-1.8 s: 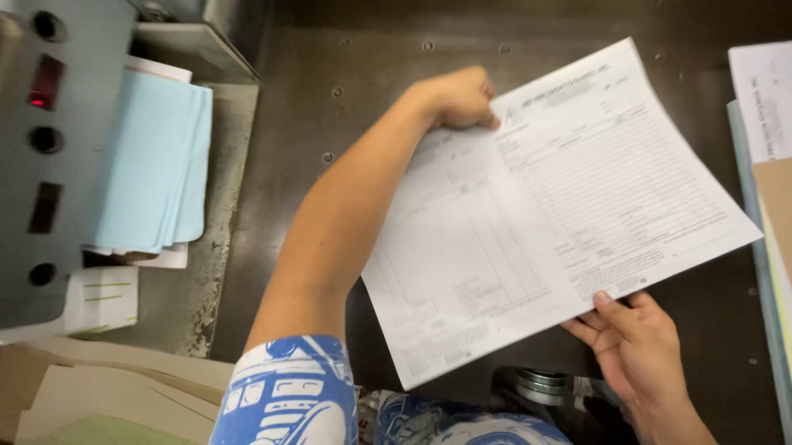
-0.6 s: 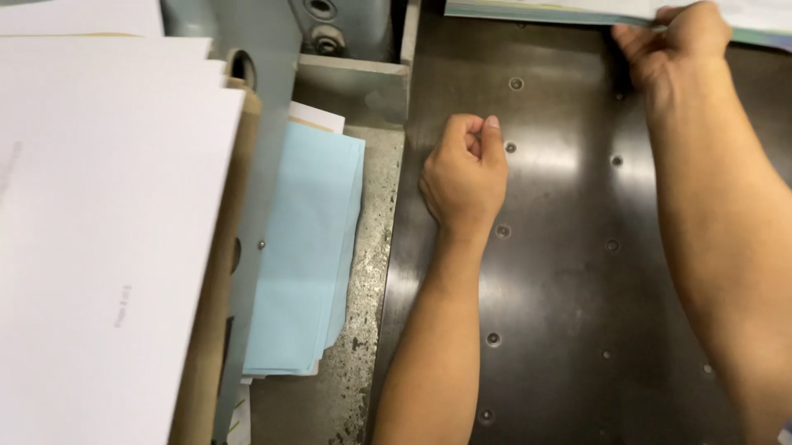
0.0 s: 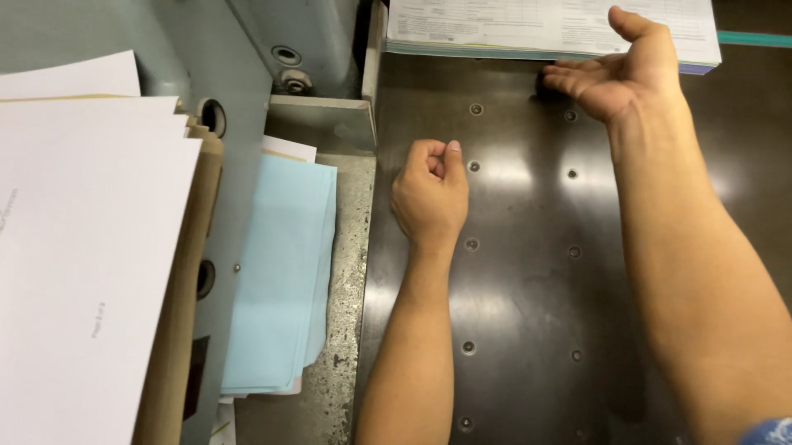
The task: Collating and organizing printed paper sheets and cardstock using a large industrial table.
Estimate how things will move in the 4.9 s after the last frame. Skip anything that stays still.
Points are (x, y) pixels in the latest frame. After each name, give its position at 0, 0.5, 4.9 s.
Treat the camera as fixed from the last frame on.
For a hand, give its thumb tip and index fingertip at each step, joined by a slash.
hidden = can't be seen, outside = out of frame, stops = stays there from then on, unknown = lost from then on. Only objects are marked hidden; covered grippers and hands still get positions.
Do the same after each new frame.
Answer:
right hand: (610, 10)/(577, 49) (642, 43)/(602, 62) outside

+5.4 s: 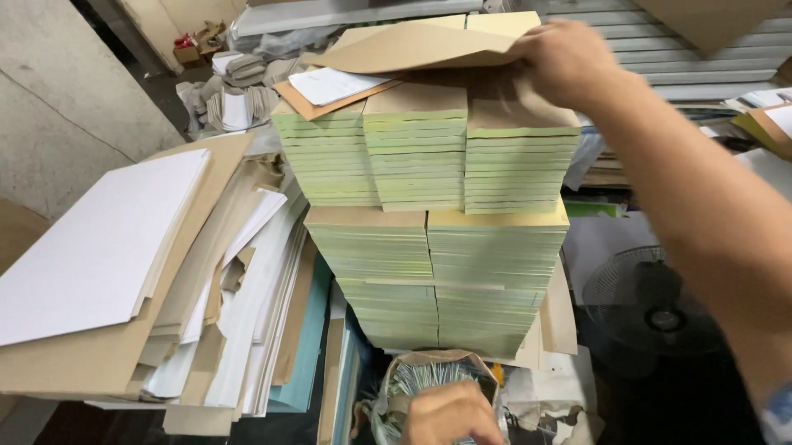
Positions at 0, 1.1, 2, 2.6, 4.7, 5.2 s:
brown kraft sheet: (421, 48) outside outside outside outside outside
left hand: (502, 432)/(494, 439) outside outside outside outside outside
right hand: (538, 67)/(514, 54) outside outside outside outside outside

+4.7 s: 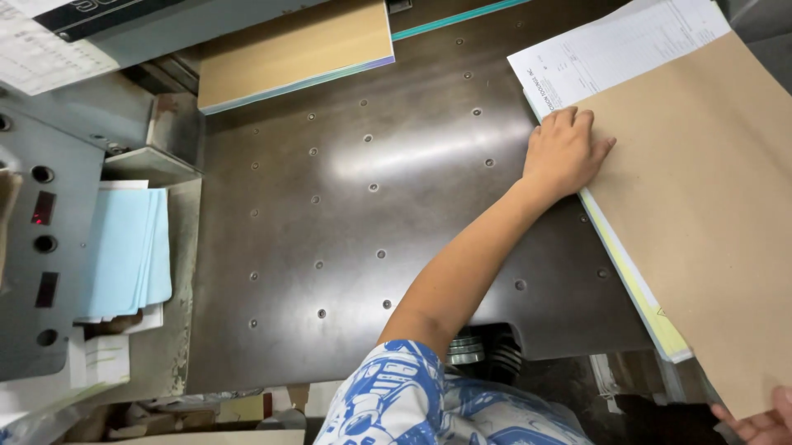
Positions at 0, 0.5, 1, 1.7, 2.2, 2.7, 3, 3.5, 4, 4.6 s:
paper stack with brown cover: (681, 198) (728, 222) (778, 209) (744, 167) (753, 160) (754, 186) (752, 200) (405, 257) (348, 291) (269, 253)
left hand: (607, 143)/(583, 120) (571, 184)/(550, 158) (547, 55)/(533, 29) (600, 52)/(582, 56) (598, 69)/(570, 67) (625, 89)/(618, 80) (603, 93)/(595, 86) (285, 252)/(288, 250) (291, 265)/(289, 264) (213, 279)/(190, 258)
right hand: (770, 385)/(753, 372) (751, 385)/(719, 384) (747, 386)/(735, 376) (695, 349)/(681, 367) (750, 355)/(730, 343) outside outside (540, 251)/(539, 226) (482, 253)/(484, 236) (515, 225)/(533, 195)

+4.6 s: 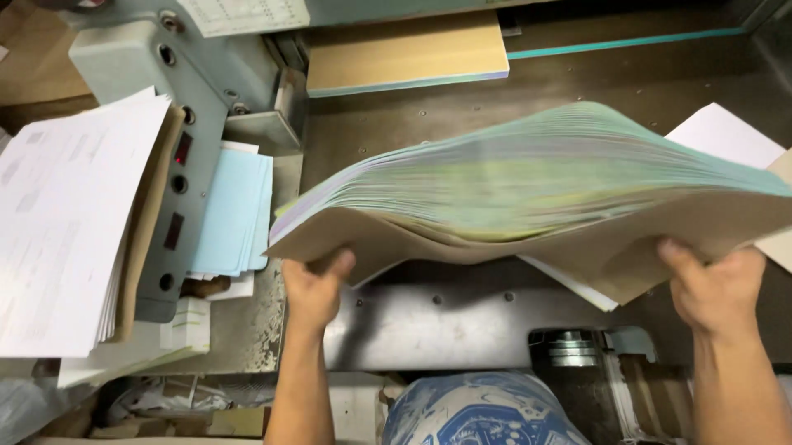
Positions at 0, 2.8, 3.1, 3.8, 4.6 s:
paper stack with brown cover: (514, 216) (463, 238) (490, 263) (476, 272) (502, 210)
left hand: (351, 252)/(328, 228) (393, 251)/(357, 256) (455, 327)/(445, 320) (400, 308)/(382, 327) (370, 267)/(355, 274)

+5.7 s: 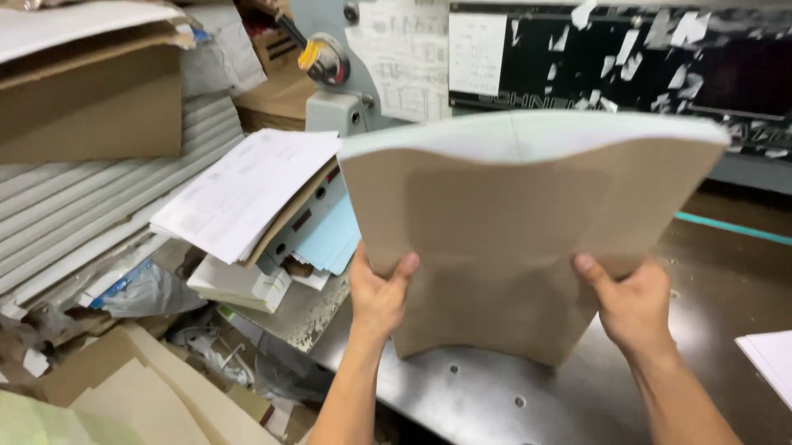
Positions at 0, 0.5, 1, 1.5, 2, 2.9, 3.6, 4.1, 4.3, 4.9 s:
paper stack with brown cover: (507, 235) (517, 253) (530, 245) (490, 270) (527, 385) (536, 321) (547, 312) (545, 315) (549, 326) (524, 345)
left hand: (413, 260)/(395, 234) (424, 278)/(401, 245) (428, 275)/(418, 252) (441, 333)/(438, 320) (421, 359)/(412, 342) (421, 276)/(417, 267) (423, 282)/(414, 261) (423, 285)/(412, 263) (423, 296)/(414, 275) (430, 292)/(421, 286)
right hand: (578, 264)/(583, 246) (590, 278)/(605, 252) (594, 293)/(603, 280) (567, 262)/(570, 240) (527, 314)/(518, 299) (709, 361)/(723, 342) (691, 371)/(719, 353) (693, 376)/(714, 366) (687, 394)/(709, 378) (621, 363)/(637, 355)

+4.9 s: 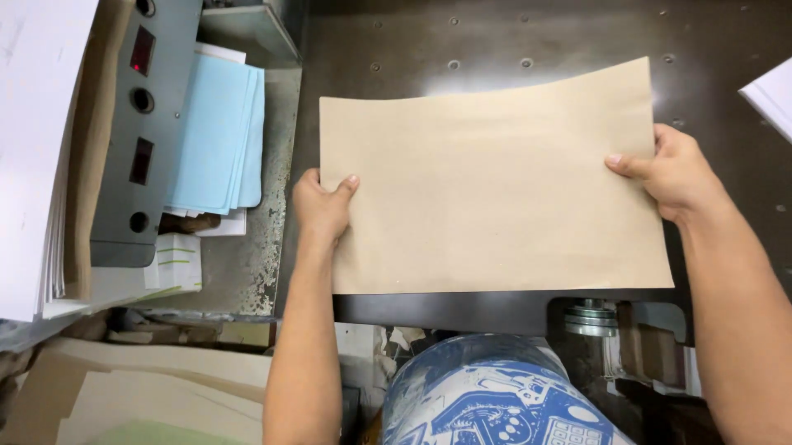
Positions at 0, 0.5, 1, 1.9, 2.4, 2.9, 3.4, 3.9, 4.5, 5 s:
paper stack with brown cover: (493, 188) (489, 180) (501, 176) (521, 215) (517, 272) (453, 282) (618, 271) (613, 229) (572, 161) (538, 218)
left hand: (353, 176)/(338, 173) (364, 170)/(322, 156) (376, 158)/(334, 139) (381, 213)/(323, 201) (359, 354)/(311, 378) (391, 369)/(391, 363) (453, 431)/(371, 358) (424, 368)/(358, 307) (363, 259)/(343, 222) (480, 135)/(470, 124)
right hand: (609, 157)/(623, 135) (601, 136)/(636, 93) (395, 133)/(408, 101) (415, 151)/(399, 129) (424, 214)/(417, 202) (519, 200)/(496, 165) outside (778, 279)/outside (702, 261)/(703, 192) (600, 265)/(599, 242)

